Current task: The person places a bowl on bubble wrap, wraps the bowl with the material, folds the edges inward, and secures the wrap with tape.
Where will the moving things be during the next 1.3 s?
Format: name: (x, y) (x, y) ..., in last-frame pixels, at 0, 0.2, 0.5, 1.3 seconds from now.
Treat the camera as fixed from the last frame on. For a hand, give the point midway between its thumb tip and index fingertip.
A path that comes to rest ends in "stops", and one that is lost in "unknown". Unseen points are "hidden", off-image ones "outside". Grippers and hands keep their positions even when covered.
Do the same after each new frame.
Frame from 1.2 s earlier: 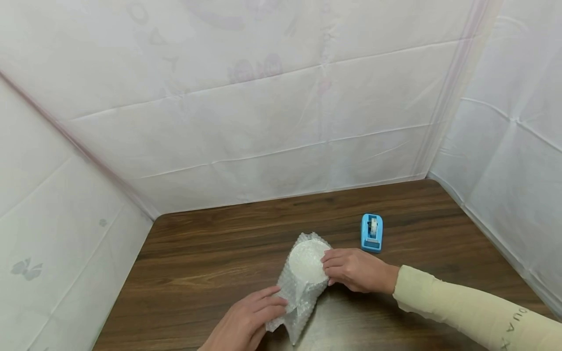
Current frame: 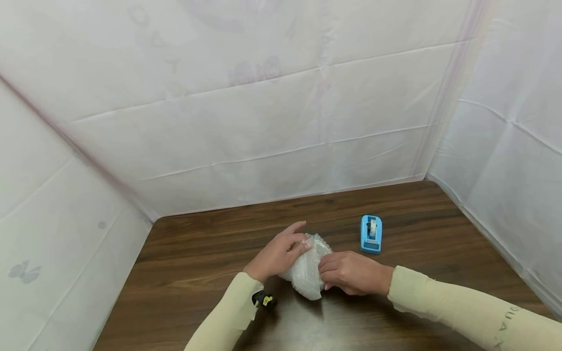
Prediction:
left hand: (302, 251) (308, 245) (311, 242) (312, 238)

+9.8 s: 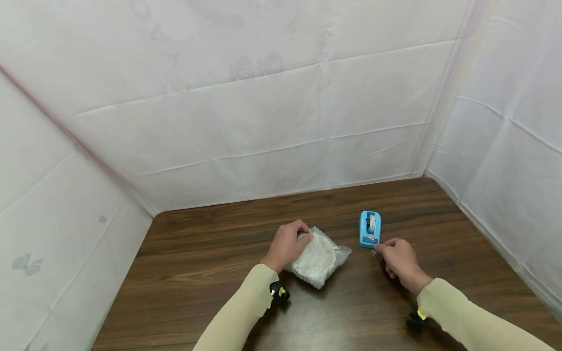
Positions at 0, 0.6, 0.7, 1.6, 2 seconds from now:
strip of clear tape: (374, 251) (372, 249) (372, 248) (372, 248) (361, 253)
right hand: (370, 252) (367, 255) (368, 256) (368, 254) (356, 252)

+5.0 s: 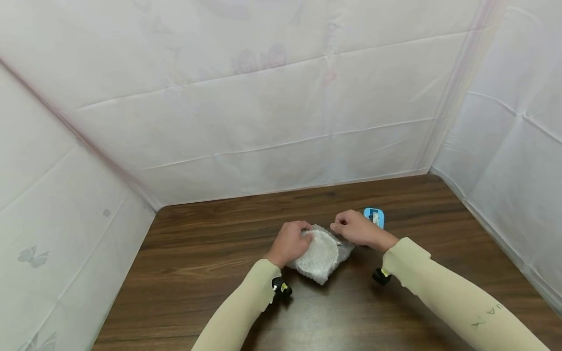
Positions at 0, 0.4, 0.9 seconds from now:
right hand: (330, 231) (346, 233) (368, 228)

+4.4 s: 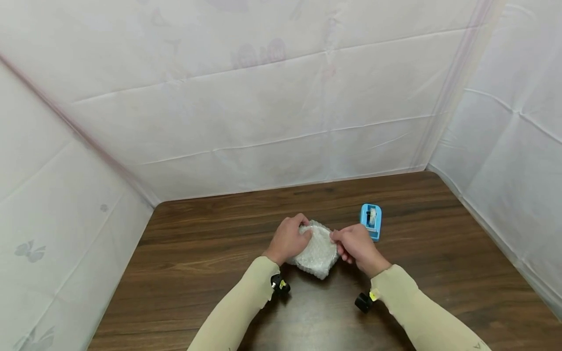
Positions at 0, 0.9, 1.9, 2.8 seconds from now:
right hand: (326, 243) (330, 242) (324, 239) (327, 231)

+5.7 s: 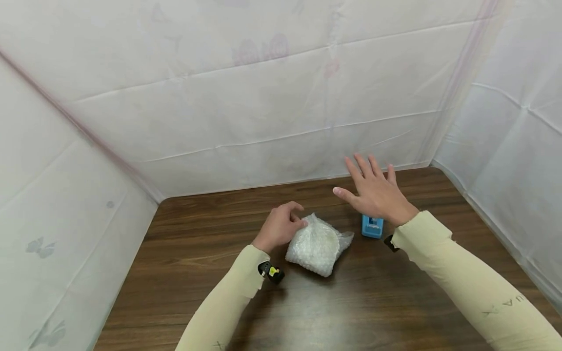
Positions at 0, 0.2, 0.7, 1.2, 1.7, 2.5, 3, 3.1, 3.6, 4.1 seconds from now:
strip of clear tape: hidden hidden hidden hidden (375, 225) (368, 234) (320, 215) (319, 214) (313, 212) (315, 217)
right hand: (335, 172) (347, 179) (374, 214) (372, 225) (372, 230) (360, 233) (319, 218) (317, 218) (314, 213) (317, 219)

